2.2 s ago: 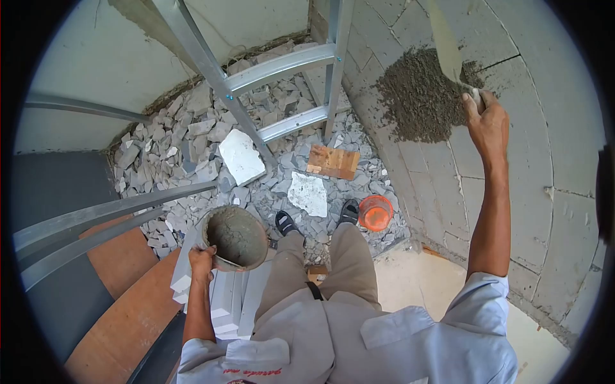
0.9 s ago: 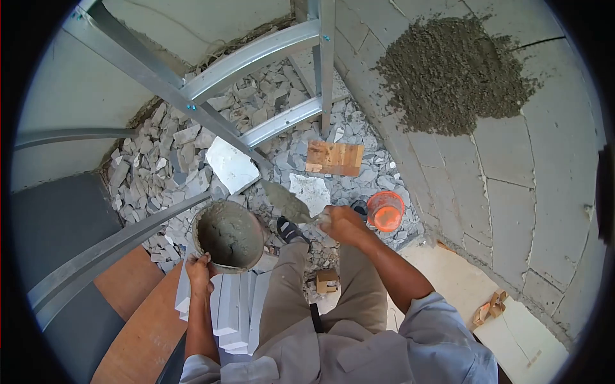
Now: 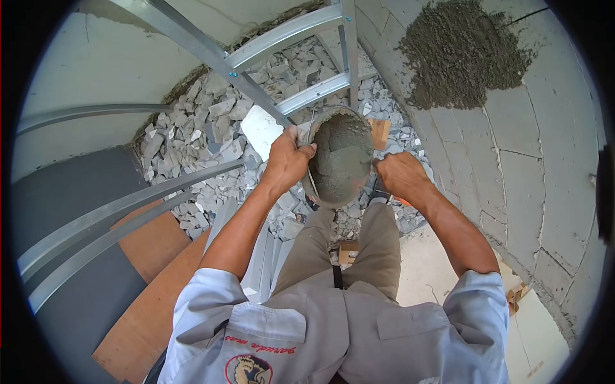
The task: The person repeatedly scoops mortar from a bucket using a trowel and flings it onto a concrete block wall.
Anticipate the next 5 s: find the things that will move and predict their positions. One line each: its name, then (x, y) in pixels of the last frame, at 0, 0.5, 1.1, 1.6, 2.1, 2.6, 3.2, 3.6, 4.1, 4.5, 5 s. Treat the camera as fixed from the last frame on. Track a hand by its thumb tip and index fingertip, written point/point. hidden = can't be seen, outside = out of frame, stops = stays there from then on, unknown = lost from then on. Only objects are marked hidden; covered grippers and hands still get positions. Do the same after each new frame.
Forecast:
mortar-coated bucket: (339, 157) (318, 161) (273, 201) (313, 177) (303, 157) (270, 201) (282, 181) (278, 174) (340, 209) (443, 226) (324, 212)
pointed masonry trowel: (354, 163) (339, 169) (406, 71) (341, 158) (329, 150) (417, 59) (446, 233) (430, 266) (380, 177) (433, 233) (360, 223)
left hand: (311, 149)/(301, 148) (284, 166)/(280, 167) (256, 214)/(253, 212) (282, 182)/(278, 181) (266, 167)/(266, 165) (249, 212)/(246, 211) (240, 183)/(243, 188) (240, 170)/(240, 175) (323, 185)/(308, 184) (413, 208)/(404, 213) (291, 219)/(291, 223)
right hand: (382, 175)/(383, 170) (377, 187)/(379, 179) (411, 99)/(415, 100) (371, 178)/(372, 169) (363, 175)/(368, 165) (418, 76)/(425, 76) (440, 259)/(443, 263) (421, 291)/(424, 292) (410, 211)/(410, 204) (456, 254)/(456, 242) (390, 249)/(396, 234)

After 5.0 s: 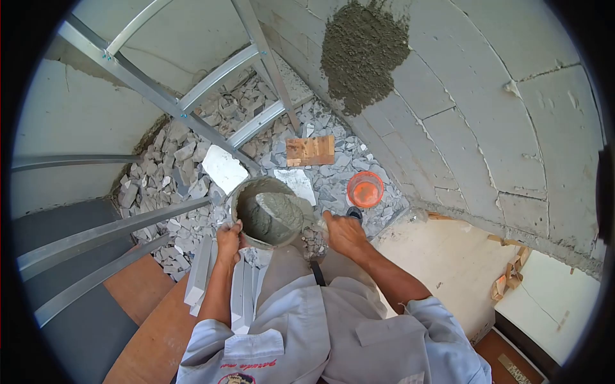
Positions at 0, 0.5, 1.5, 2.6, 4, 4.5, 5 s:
mortar-coated bucket: (266, 212) (213, 238) (324, 193) (235, 230) (234, 234) (256, 214) (299, 196)
pointed masonry trowel: (295, 213) (365, 113) (332, 214) (392, 104) (415, 123) (295, 189) (314, 218)
left hand: (239, 222)/(240, 226) (193, 250)/(193, 253) (294, 177)/(287, 184) (210, 230)/(211, 235) (209, 235)/(208, 239) (228, 198)/(221, 207) (260, 174)/(256, 184)
right hand: (329, 231)/(331, 217) (373, 140)/(378, 139) (369, 229)/(366, 219) (426, 153)/(433, 146) (414, 148)/(422, 151) (342, 202)/(341, 193) (354, 232)/(347, 221)

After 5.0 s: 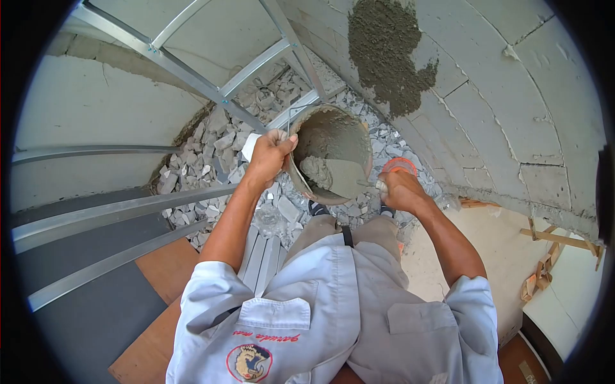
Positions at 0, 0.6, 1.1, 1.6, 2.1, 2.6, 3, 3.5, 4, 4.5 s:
mortar-coated bucket: (329, 155) (265, 198) (281, 181) (315, 168) (328, 171) (283, 165) (250, 198) (256, 185) (260, 210) (253, 212)
pointed masonry trowel: (343, 179) (397, 87) (309, 161) (326, 178) (340, 182) (304, 166) (357, 112) (424, 40) (453, 45) (257, 147)
left hand: (294, 135)/(291, 145) (243, 192)/(242, 197) (253, 178)/(249, 179) (292, 154)/(283, 154) (303, 152)/(293, 157) (249, 164)/(247, 170) (228, 200)/(227, 203) (230, 195)/(227, 201) (233, 211)/(232, 213) (228, 223)/(229, 223)
right hand: (380, 192)/(373, 182) (418, 102)/(425, 107) (359, 180)/(351, 168) (353, 191)/(355, 185) (375, 205)/(377, 196) (343, 189)/(352, 182) (409, 122)/(419, 127) (463, 67)/(472, 66) (474, 76)/(483, 75) (331, 151)/(338, 133)

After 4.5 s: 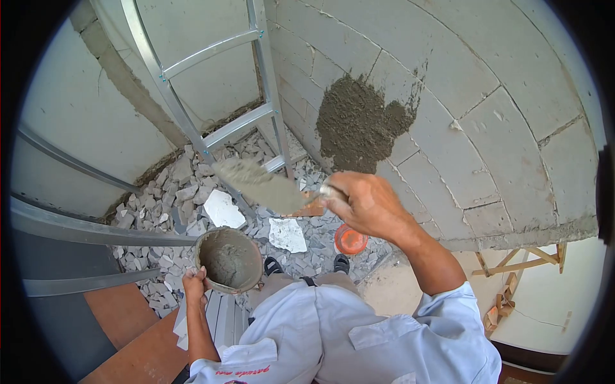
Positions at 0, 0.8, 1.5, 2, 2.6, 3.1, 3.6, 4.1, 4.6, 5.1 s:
mortar-coated bucket: (229, 260) (237, 241) (265, 229) (231, 247) (219, 240) (240, 235) (259, 235) (234, 244) (219, 277) (213, 278)
pointed masonry trowel: (277, 193) (312, 201) (282, 244) (243, 224) (288, 165) (266, 212) (263, 248) (255, 236) (181, 252) (379, 2)
left hand: (204, 268)/(204, 269) (214, 242)/(211, 242) (237, 217)/(233, 223) (198, 246)/(206, 248) (190, 237)/(192, 243) (216, 232)/(210, 228) (243, 228)/(236, 225) (210, 248)/(209, 248) (195, 285)/(198, 287) (197, 282)/(194, 282)
right hand: (335, 200)/(339, 188) (339, 225)/(344, 217) (314, 262)/(317, 255) (295, 227)/(302, 212) (339, 188)/(337, 173) (277, 236)/(278, 231) (292, 252)/(294, 249) (291, 248)/(294, 240) (227, 251)/(231, 233) (392, 22)/(402, 27)

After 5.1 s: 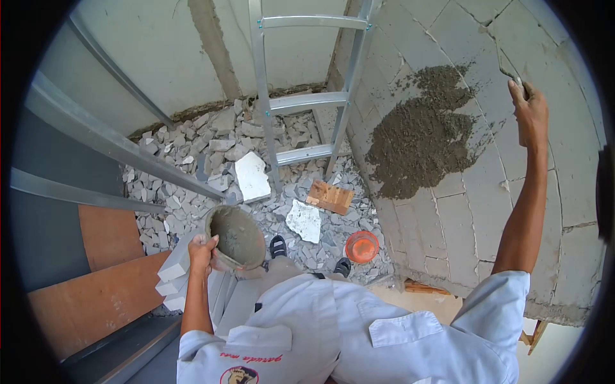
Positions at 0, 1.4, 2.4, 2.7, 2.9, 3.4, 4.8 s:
mortar-coated bucket: (235, 239) (278, 205) (260, 194) (290, 191) (312, 195) (303, 208) (247, 228)
pointed masonry trowel: (503, 63) (308, 202) (301, 206) (300, 205) (326, 185) (327, 214) (476, 129)
left hand: (216, 238)/(212, 236) (236, 197)/(246, 197) (235, 196)/(231, 194) (270, 182)/(265, 181) (293, 183)/(286, 182) (274, 199)/(270, 202) (224, 225)/(222, 226)
right hand: (507, 85)/(510, 92) (335, 231)/(344, 221) (346, 227)/(340, 207) (327, 216)/(324, 206) (338, 208)/(339, 209) (341, 247)/(347, 241) (482, 156)/(489, 159)

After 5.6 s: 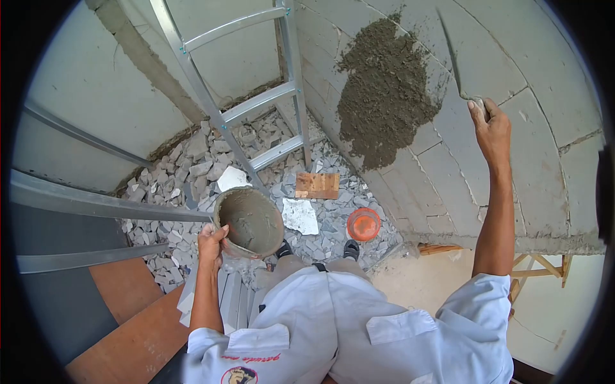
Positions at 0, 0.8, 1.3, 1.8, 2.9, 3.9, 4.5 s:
mortar-coated bucket: (248, 223) (281, 195) (296, 194) (249, 223) (266, 187) (254, 199) (231, 239)
pointed masonry trowel: (455, 65) (290, 171) (313, 215) (399, 180) (277, 197) (279, 203) (479, 93)
left hand: (226, 228)/(222, 226) (255, 191)/(252, 188) (260, 187)/(261, 192) (232, 215)/(229, 219) (238, 191)/(237, 180) (217, 197)/(225, 199) (210, 234)/(211, 236)
right hand: (469, 107)/(472, 115) (312, 205)/(306, 188) (344, 245)/(344, 239) (410, 200)/(413, 203) (311, 215)/(300, 200) (313, 231)/(320, 220) (481, 139)/(483, 143)

